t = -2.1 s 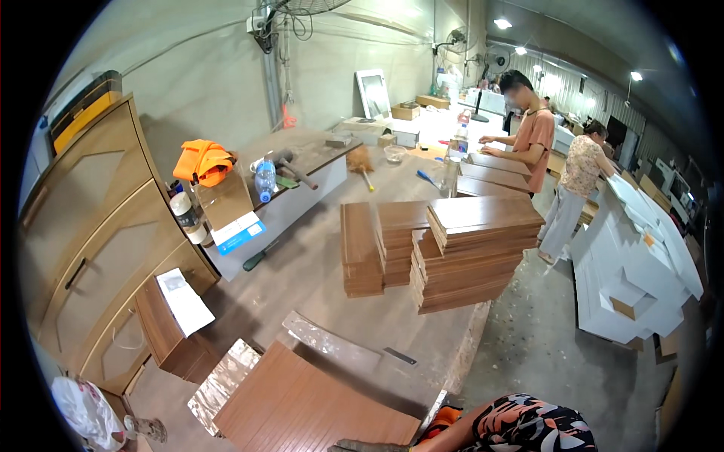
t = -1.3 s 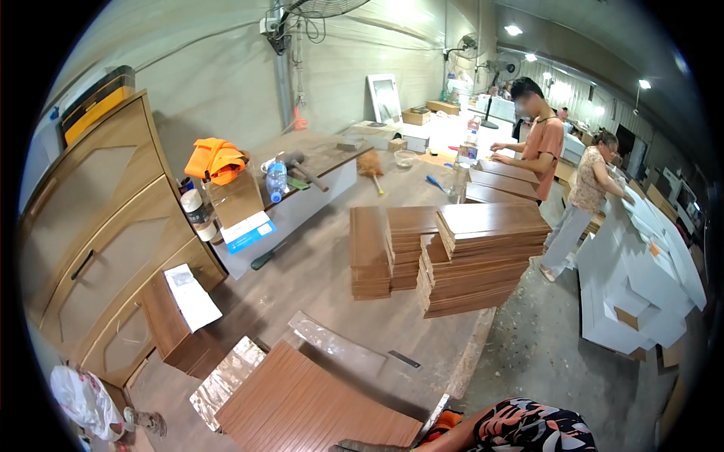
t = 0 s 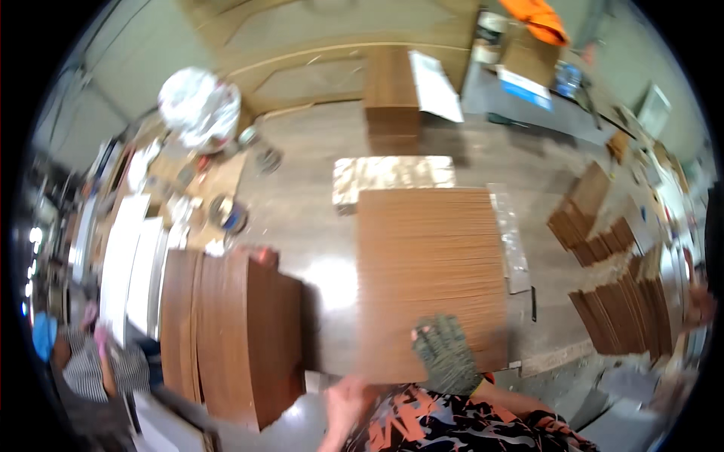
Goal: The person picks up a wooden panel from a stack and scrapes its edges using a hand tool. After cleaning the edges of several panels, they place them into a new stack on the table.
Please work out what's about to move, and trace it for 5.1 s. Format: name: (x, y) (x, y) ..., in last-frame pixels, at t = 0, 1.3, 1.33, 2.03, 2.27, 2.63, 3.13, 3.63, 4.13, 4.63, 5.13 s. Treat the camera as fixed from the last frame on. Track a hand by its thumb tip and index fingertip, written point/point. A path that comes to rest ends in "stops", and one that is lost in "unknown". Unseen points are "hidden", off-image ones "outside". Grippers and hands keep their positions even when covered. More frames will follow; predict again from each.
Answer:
thin dark metal scraper blade: (534, 304) (534, 304) (534, 304) (534, 304) (534, 304) (534, 304) (534, 304) (530, 297) (500, 274) (381, 371) (382, 311)
left hand: (360, 378)/(355, 375) (364, 304)/(357, 294) (365, 309)/(358, 298) (363, 314)/(362, 311) (369, 323)/(360, 313) (378, 406)/(349, 358) (388, 378)/(362, 355) (401, 377)/(360, 351) (403, 379)/(368, 352) (399, 380)/(371, 354) (395, 380)/(371, 354)
right hand: (414, 371)/(416, 335) (433, 353)/(427, 337) (434, 353)/(428, 337) (432, 356)/(425, 338) (430, 359)/(423, 339) (412, 373)/(411, 337) (541, 304)/(557, 297) (533, 308)/(538, 307) (526, 277)/(526, 262) (401, 374)/(388, 360) (390, 329)/(392, 321)

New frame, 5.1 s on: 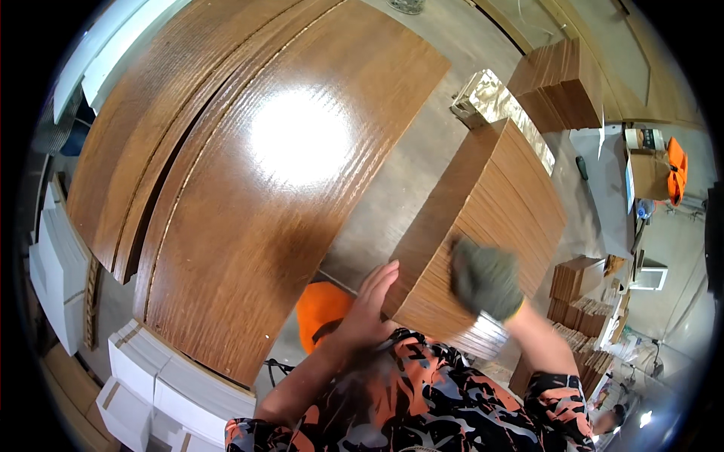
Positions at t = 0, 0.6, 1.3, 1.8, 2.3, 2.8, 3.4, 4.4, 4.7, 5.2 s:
thin dark metal scraper blade: (455, 240) (433, 279) (473, 195) (477, 175) (497, 135) (449, 243) (427, 281) (420, 293) (408, 307) (486, 176)
left hand: (394, 314)/(398, 273) (402, 317)/(400, 274) (397, 321)/(393, 276) (390, 320)/(389, 278) (392, 321)/(391, 278) (394, 313)/(393, 278) (403, 320)/(396, 274) (409, 327)/(398, 273) stops
right hand: (455, 265)/(459, 258) (464, 257)/(462, 249) (476, 209)/(476, 208) (493, 188)/(489, 189) (512, 169)/(511, 150) (470, 255)/(471, 244) (451, 303)/(443, 282) (471, 248)/(466, 224) (440, 325)/(436, 310) (496, 214)/(498, 185)

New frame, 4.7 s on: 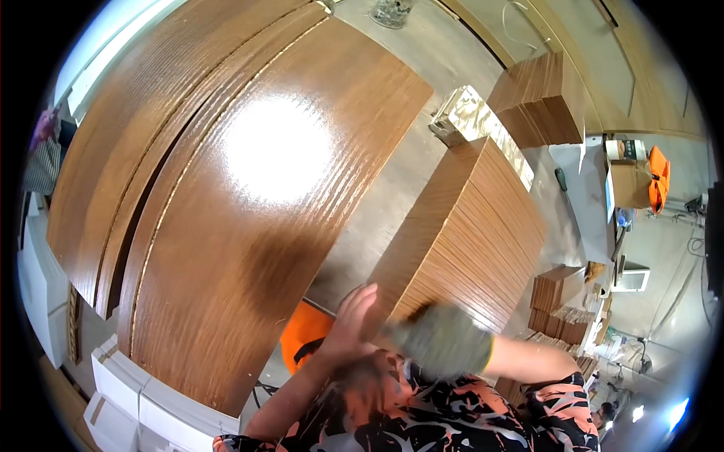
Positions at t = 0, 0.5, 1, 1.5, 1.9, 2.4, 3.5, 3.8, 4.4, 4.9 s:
thin dark metal scraper blade: (387, 328) (460, 198) (415, 261) (438, 210) (497, 131) (435, 223) (455, 210) (410, 284) (387, 343) (386, 344)
left hand: (389, 347)/(374, 295) (386, 344)/(376, 293) (376, 336)/(365, 292) (376, 342)/(365, 295) (376, 338)/(365, 294) (373, 339)/(363, 299) (390, 346)/(372, 293) (386, 341)/(374, 293) (379, 333)/(381, 292) (380, 331)/(382, 291)
right hand: (419, 343)/(415, 329) (472, 235)/(474, 207) (432, 284)/(429, 274) (457, 236)/(450, 215) (511, 155)/(511, 142) (472, 228)/(465, 216) (465, 239)/(462, 223) (435, 310)/(421, 290) (422, 352)/(413, 331) (423, 373)/(409, 349)

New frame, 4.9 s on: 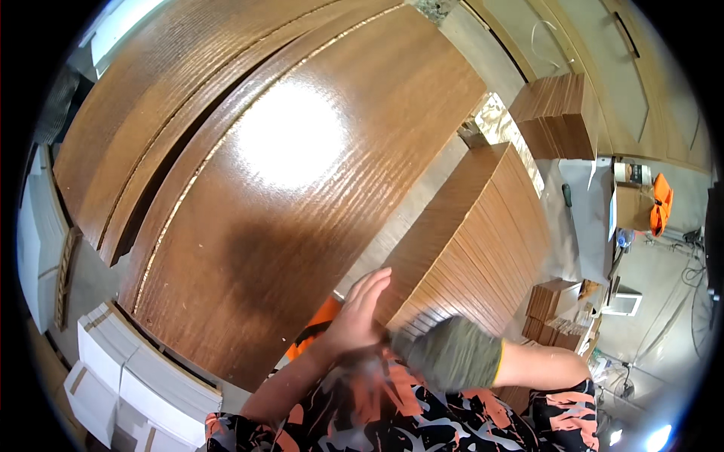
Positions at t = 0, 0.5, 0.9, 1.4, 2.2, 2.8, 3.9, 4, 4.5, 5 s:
thin dark metal scraper blade: (387, 333) (410, 291) (539, 307) (491, 325) stops
left hand: (382, 320)/(389, 279) (385, 324)/(380, 279) (381, 321)/(380, 275) (384, 318)/(389, 284) (381, 323)/(380, 273) (380, 320)/(374, 273) (438, 209)/(428, 194) (463, 200)/(456, 178) (462, 192)/(455, 177) (484, 158)/(474, 166)
right hand: (425, 364)/(412, 339) (412, 338)/(420, 326) (531, 318)/(533, 315) (396, 345)/(389, 327) (487, 149)/(491, 140) (506, 140)/(513, 139) (423, 334)/(431, 321) (423, 331)/(433, 318) stops

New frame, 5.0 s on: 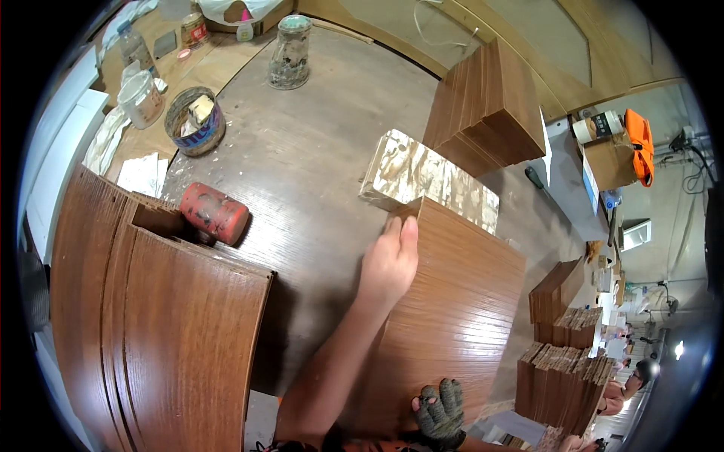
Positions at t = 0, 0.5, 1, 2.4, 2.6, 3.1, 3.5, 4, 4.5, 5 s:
thin dark metal scraper blade: (497, 357) (497, 357) (497, 357) (497, 357) (497, 357) (497, 357) (483, 342) (493, 343) (520, 333) (379, 344)
left hand: (412, 224)/(409, 229) (420, 202)/(407, 221) (412, 221)/(403, 213) (363, 428)/(345, 377) (348, 408)/(320, 367) (319, 393)/(302, 365) (318, 395)/(305, 372) (369, 409)/(333, 371) (375, 407)/(339, 373) (382, 412)/(346, 376)
right hand: (415, 403)/(420, 395) (410, 405)/(419, 396) (409, 403)/(418, 395) (402, 412)/(420, 383) (402, 414)/(413, 383) (473, 378)/(487, 370) (476, 347)/(476, 350) (492, 352)/(493, 351) (508, 356)/(515, 340) (402, 362)/(391, 346)

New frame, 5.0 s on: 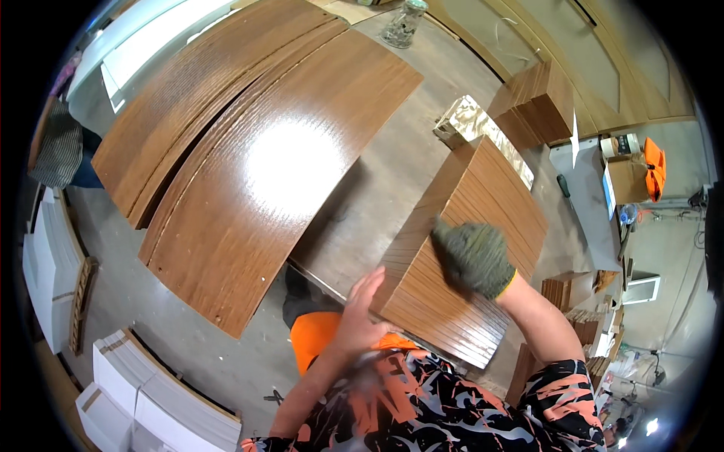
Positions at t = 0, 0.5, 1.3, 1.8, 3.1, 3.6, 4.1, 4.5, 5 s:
thin dark metal scraper blade: (436, 223) (388, 311) (398, 285) (429, 200) (390, 326) (439, 210) (382, 321) (385, 330) (402, 320)
right hand: (445, 257)/(441, 236) (419, 311)/(407, 284) (424, 300)/(422, 281) (433, 260)/(431, 241) (428, 290)/(410, 288) (438, 249)/(440, 233) (417, 338)/(410, 320) (428, 322)/(419, 295) (429, 342)/(414, 322)

